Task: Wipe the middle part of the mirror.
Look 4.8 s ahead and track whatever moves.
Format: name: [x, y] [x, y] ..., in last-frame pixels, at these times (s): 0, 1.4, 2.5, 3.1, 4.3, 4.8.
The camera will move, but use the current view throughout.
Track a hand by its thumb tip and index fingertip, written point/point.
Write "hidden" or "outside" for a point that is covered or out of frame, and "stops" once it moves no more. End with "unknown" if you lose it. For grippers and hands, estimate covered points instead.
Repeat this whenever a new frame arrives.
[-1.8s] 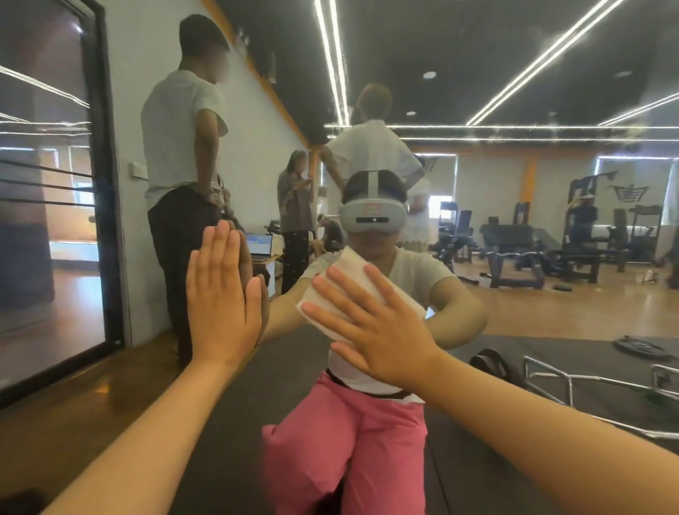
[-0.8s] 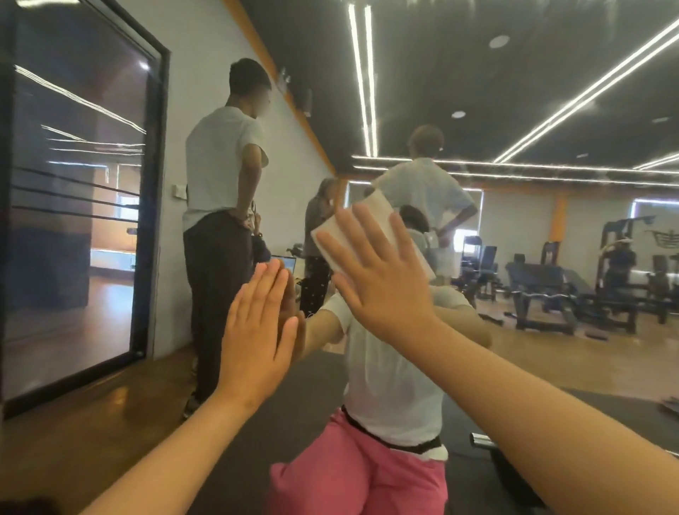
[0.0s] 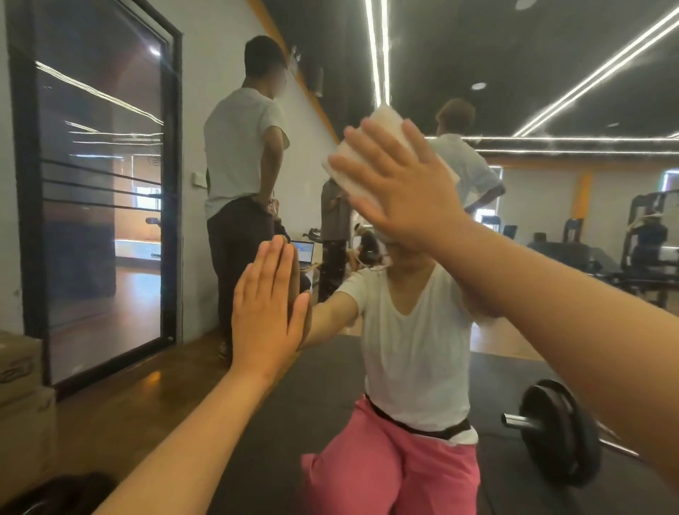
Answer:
folded white paper towel: [390, 170] [382, 361] outside outside [664, 376] outside
left hand: [302, 288]/[284, 241] [301, 375]/[292, 323] [345, 383]/[324, 331] [342, 379]/[327, 330] [343, 379]/[324, 331] [340, 373]/[322, 328]
right hand: [351, 193]/[337, 153] [352, 372]/[341, 331] [678, 382]/outside [653, 437]/outside [611, 367]/[624, 323] outside/[561, 488]

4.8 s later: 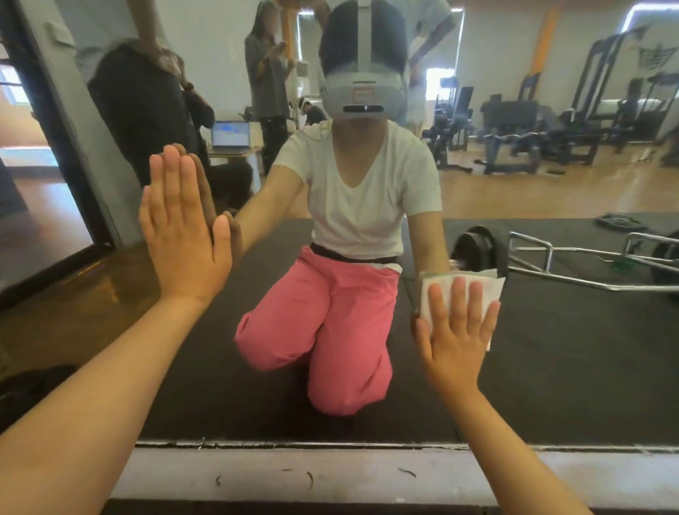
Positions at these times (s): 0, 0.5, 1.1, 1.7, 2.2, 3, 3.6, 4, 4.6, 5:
folded white paper towel: [459, 311] [450, 288] [439, 178] [386, 335] [369, 232] [335, 306] [315, 194] [271, 212] [269, 261] [167, 96]
left hand: [216, 208]/[175, 153] [217, 208]/[174, 152] [214, 210]/[175, 155] [215, 210]/[175, 155] [216, 212]/[174, 156] [218, 211]/[179, 157] [201, 209]/[166, 146] [133, 190]/[82, 135] [131, 191]/[82, 137] [99, 243]/[53, 196]
right hand: [423, 313]/[438, 279] [411, 291]/[417, 255] [397, 186]/[406, 137] [358, 351]/[343, 324] [337, 245]/[317, 208] [306, 321]/[295, 289] [282, 215]/[257, 174] [238, 233]/[215, 190] [249, 281]/[217, 257] [134, 127]/[108, 68]

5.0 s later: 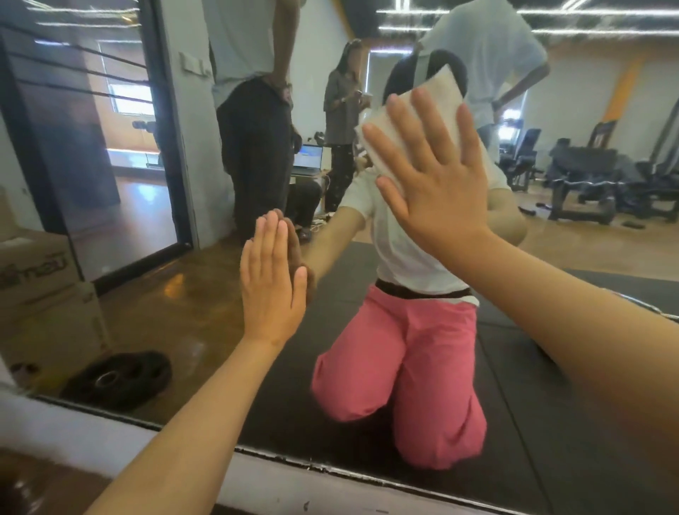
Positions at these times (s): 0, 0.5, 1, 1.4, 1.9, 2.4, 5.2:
folded white paper towel: [420, 143] [354, 330] [353, 370] [415, 383] [578, 417] outside [545, 401]
left hand: [295, 260]/[274, 215] [296, 261]/[275, 220] [300, 262]/[277, 221] [384, 358]/[392, 315] [400, 361]/[408, 319] [411, 369]/[404, 317] [418, 366]/[404, 326]
right hand: [380, 167]/[373, 115] [331, 355]/[306, 326] [335, 395]/[310, 367] [393, 396]/[376, 370] [543, 417]/[555, 387] outside [516, 381]/[562, 382]

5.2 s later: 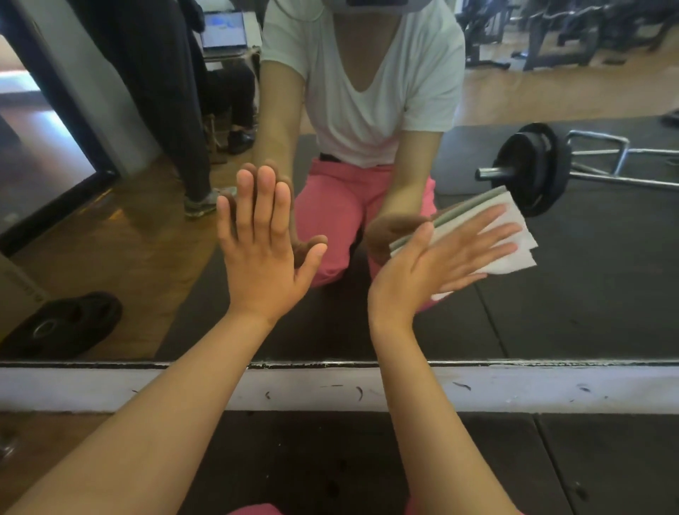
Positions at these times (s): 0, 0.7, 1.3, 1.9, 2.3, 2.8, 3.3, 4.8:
folded white paper towel: [472, 244] [410, 347] [400, 246] [355, 349] [322, 283] [275, 287] [293, 347] [491, 341]
left hand: [320, 237]/[272, 182] [320, 234]/[272, 182] [302, 238]/[272, 177] [251, 274]/[225, 225] [247, 273]/[225, 223] [177, 252]/[116, 198] [187, 247]/[108, 203] [497, 157]/[537, 90]
right hand: [437, 228]/[495, 218] [407, 371]/[376, 355] [383, 271]/[347, 247] [364, 369]/[319, 362] [325, 304]/[277, 286] [280, 311]/[229, 297] [306, 367]/[259, 353] [508, 353]/[459, 343]

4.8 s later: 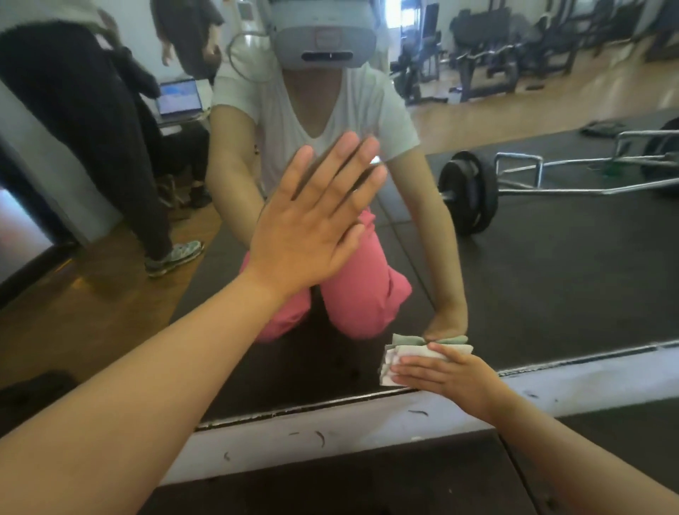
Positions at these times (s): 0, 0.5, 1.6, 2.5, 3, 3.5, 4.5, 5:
folded white paper towel: [424, 364] [462, 306] outside hidden hidden outside [498, 307] [501, 356]
left hand: [356, 207]/[369, 152] [359, 214]/[374, 153] outside unknown
right hand: [443, 372]/[394, 371] [487, 332]/[429, 307] outside unknown

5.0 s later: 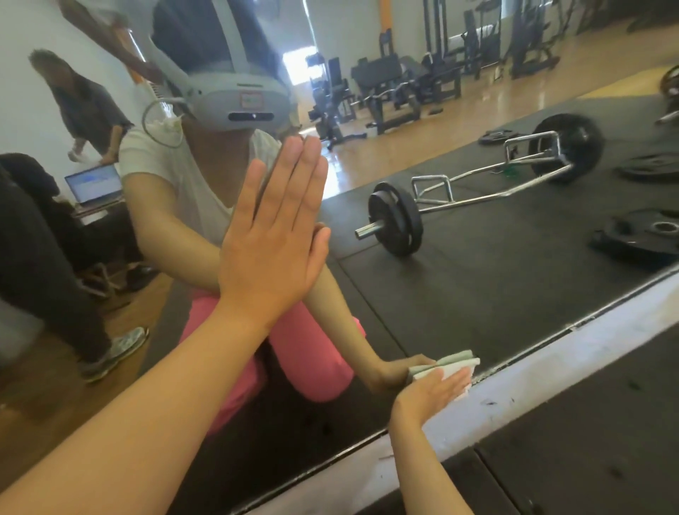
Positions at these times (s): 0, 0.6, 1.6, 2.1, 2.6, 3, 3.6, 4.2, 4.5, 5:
folded white paper towel: [443, 379] [470, 363] [424, 80] outside outside hidden hidden hidden hidden hidden
left hand: [321, 216]/[317, 146] [322, 216]/[318, 147] [258, 129]/[204, 1] unknown
right hand: [444, 370]/[470, 369] [476, 356]/[502, 355] [382, 74]/[433, 33] outside unknown

